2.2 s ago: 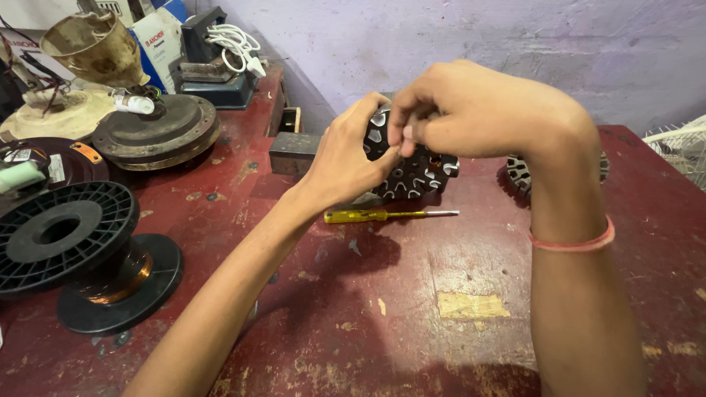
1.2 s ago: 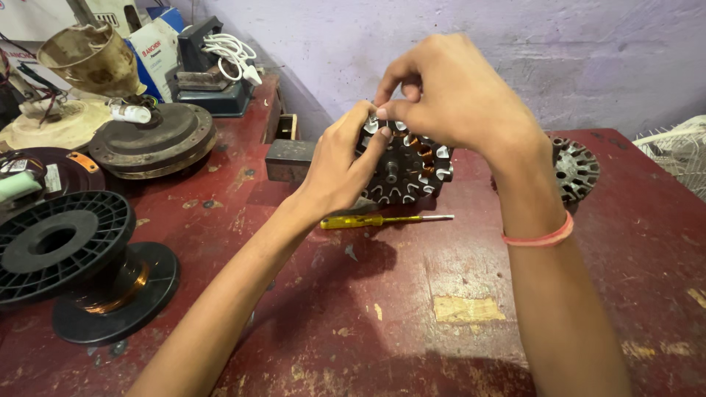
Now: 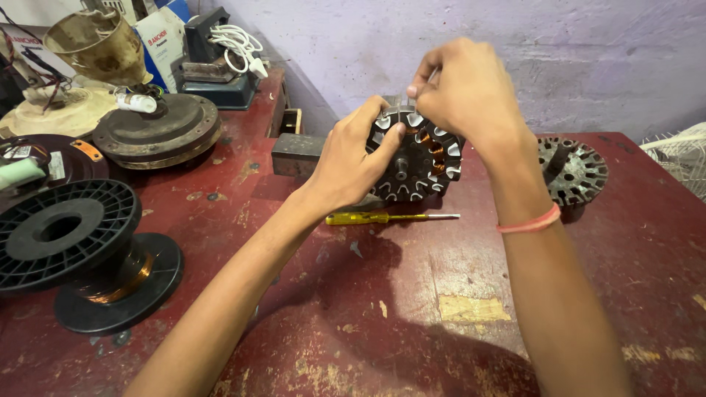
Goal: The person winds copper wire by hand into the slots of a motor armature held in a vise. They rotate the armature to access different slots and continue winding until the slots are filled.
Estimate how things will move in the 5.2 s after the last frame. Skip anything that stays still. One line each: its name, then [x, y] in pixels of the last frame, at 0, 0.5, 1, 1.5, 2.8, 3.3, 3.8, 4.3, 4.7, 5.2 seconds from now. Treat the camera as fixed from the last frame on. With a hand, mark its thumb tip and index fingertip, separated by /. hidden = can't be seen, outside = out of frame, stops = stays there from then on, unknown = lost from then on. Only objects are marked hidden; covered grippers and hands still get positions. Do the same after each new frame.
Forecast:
thin copper wire: [407, 96] [426, 105] [433, 104] [425, 119] [418, 148] [417, 152] [421, 156] [389, 165] [372, 169] [375, 127]
left hand: [400, 126]/[387, 119] [400, 127]/[396, 108] [410, 140]/[401, 115] [409, 143]/[401, 115] [409, 143]/[401, 115] [407, 143]/[402, 113] [409, 143]/[403, 115] [405, 155]/[399, 110] [402, 152]/[396, 111] [394, 130]/[393, 105]
right hand: [419, 92]/[422, 89] [434, 103]/[440, 93] [442, 95]/[446, 91] [445, 112]/[440, 106] [424, 149]/[428, 137] [425, 154]/[428, 146] [430, 152]/[427, 143] [404, 164]/[403, 154] [373, 161]/[381, 163] [385, 121]/[384, 120]

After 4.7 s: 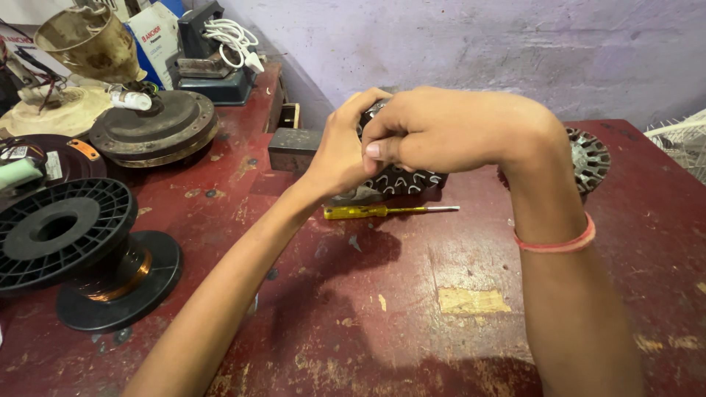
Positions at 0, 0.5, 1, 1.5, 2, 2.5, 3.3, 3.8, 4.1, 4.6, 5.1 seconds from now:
thin copper wire: [370, 161] [371, 118] [395, 82] [404, 77] [416, 92] [434, 90] [429, 121] [393, 139] [379, 133] [393, 97] [393, 101]
left hand: [400, 144]/[393, 101] [392, 122]/[390, 95] [400, 118]/[392, 108] [400, 118]/[390, 106] [400, 119]/[394, 101] [399, 122]/[394, 119] [402, 120]/[396, 112] [413, 151]/[395, 104] [396, 136]/[386, 104] [403, 118]/[390, 103] [402, 120]/[395, 98]
right hand: [370, 153]/[378, 155] [381, 112]/[381, 111] [396, 62]/[404, 51] [410, 65]/[422, 54] [422, 90]/[431, 80] [440, 86]/[450, 75] [436, 117]/[439, 105] [396, 136]/[399, 129] [386, 132]/[392, 125] [392, 79]/[396, 99] [389, 72]/[397, 100]

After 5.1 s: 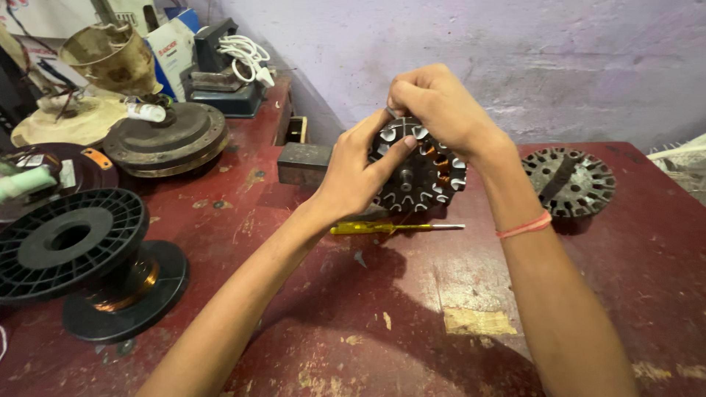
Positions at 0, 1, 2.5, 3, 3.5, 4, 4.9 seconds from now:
thin copper wire: [400, 121] [415, 116] [442, 124] [440, 140] [437, 140] [428, 139] [402, 126]
left hand: [410, 141]/[403, 119] [409, 143]/[393, 134] [407, 147]/[402, 129] [411, 153]/[423, 105] [427, 155]/[432, 139] [425, 158]/[415, 151] [406, 150]/[390, 158]
right hand: [397, 94]/[404, 121] [423, 113]/[417, 106] [461, 105]/[471, 99] [468, 130]/[460, 125] [467, 123]/[463, 129] [443, 105]/[441, 105] [411, 103]/[408, 93]

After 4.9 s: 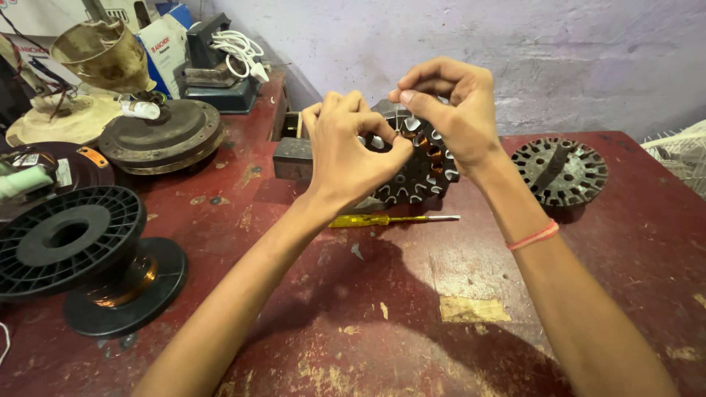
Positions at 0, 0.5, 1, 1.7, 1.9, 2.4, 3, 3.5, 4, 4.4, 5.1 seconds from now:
thin copper wire: [397, 118] [398, 109] [399, 117] [444, 82] [446, 75] [459, 109] [486, 113] [476, 130] [456, 159] [439, 191] [391, 176]
left hand: [402, 142]/[386, 150] [394, 126]/[386, 133] [403, 139]/[389, 145] [411, 136]/[402, 114] [407, 134]/[401, 113] [405, 133]/[395, 115] [404, 132]/[393, 115] stops
right hand: [406, 94]/[403, 85] [406, 90]/[409, 79] [412, 101]/[417, 95] [455, 93]/[466, 71] [455, 85]/[468, 63] [470, 111]/[450, 85] [491, 102]/[491, 114] [485, 121]/[476, 124] [465, 150]/[464, 159] [445, 184]/[444, 189] [403, 169]/[395, 177]

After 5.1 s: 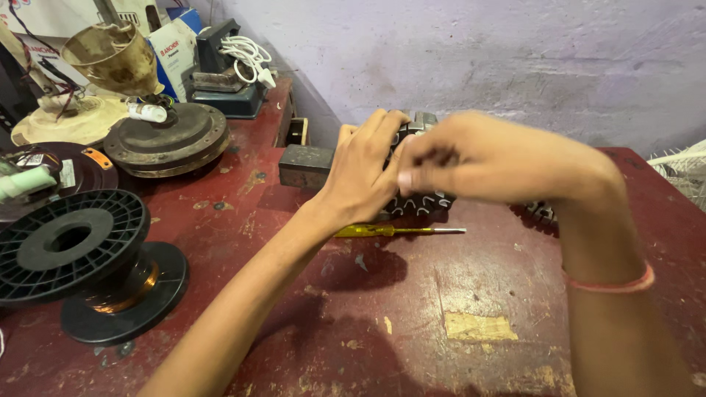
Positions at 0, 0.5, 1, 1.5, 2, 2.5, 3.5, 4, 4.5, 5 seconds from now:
thin copper wire: [403, 185] [411, 116] [411, 119] [418, 112] [437, 119] [439, 127] [454, 127] [455, 127] [446, 148] [427, 175]
left hand: [411, 143]/[407, 123] [410, 146]/[409, 122] [409, 145]/[411, 120] [411, 144]/[418, 114] [415, 162]/[412, 123] [426, 154]/[411, 124] [427, 154]/[412, 132] [422, 149]/[410, 131] stops
right hand: [415, 179]/[406, 186] [420, 107]/[424, 94] [419, 109]/[425, 99] [429, 103]/[432, 97] [449, 114]/[453, 104] [452, 123]/[453, 112] [481, 114]/[468, 105] [479, 121]/[470, 112] [464, 143]/[458, 124] [434, 169]/[434, 165]

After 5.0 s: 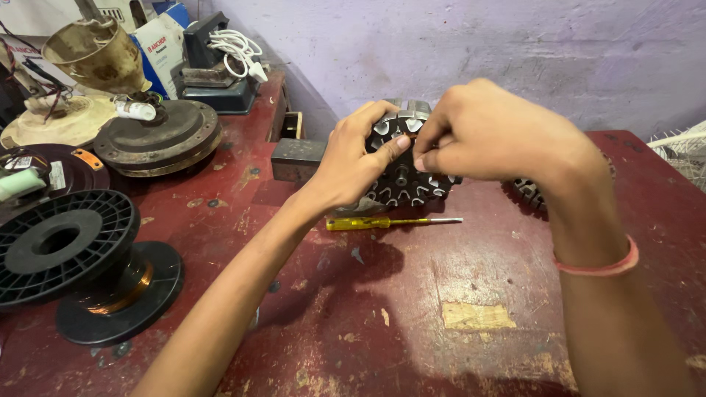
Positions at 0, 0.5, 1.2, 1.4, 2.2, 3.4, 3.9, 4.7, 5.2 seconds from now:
thin copper wire: [417, 165] [410, 163] [412, 121] [402, 106] [396, 105] [445, 101] [445, 102] [398, 194] [376, 201]
left hand: [408, 140]/[398, 117] [413, 150]/[395, 118] [404, 131]/[390, 122] [403, 130]/[393, 120] [399, 129]/[395, 110] [402, 131]/[405, 112] [399, 131]/[398, 115] [401, 133]/[394, 119] [413, 158]/[399, 114]
right hand: [423, 159]/[424, 156] [444, 155]/[414, 152] [430, 112]/[427, 98] [413, 99]/[415, 85] [406, 97]/[405, 87] [465, 96]/[448, 81] [464, 97]/[476, 93] [409, 189]/[412, 186] [389, 196]/[367, 188]

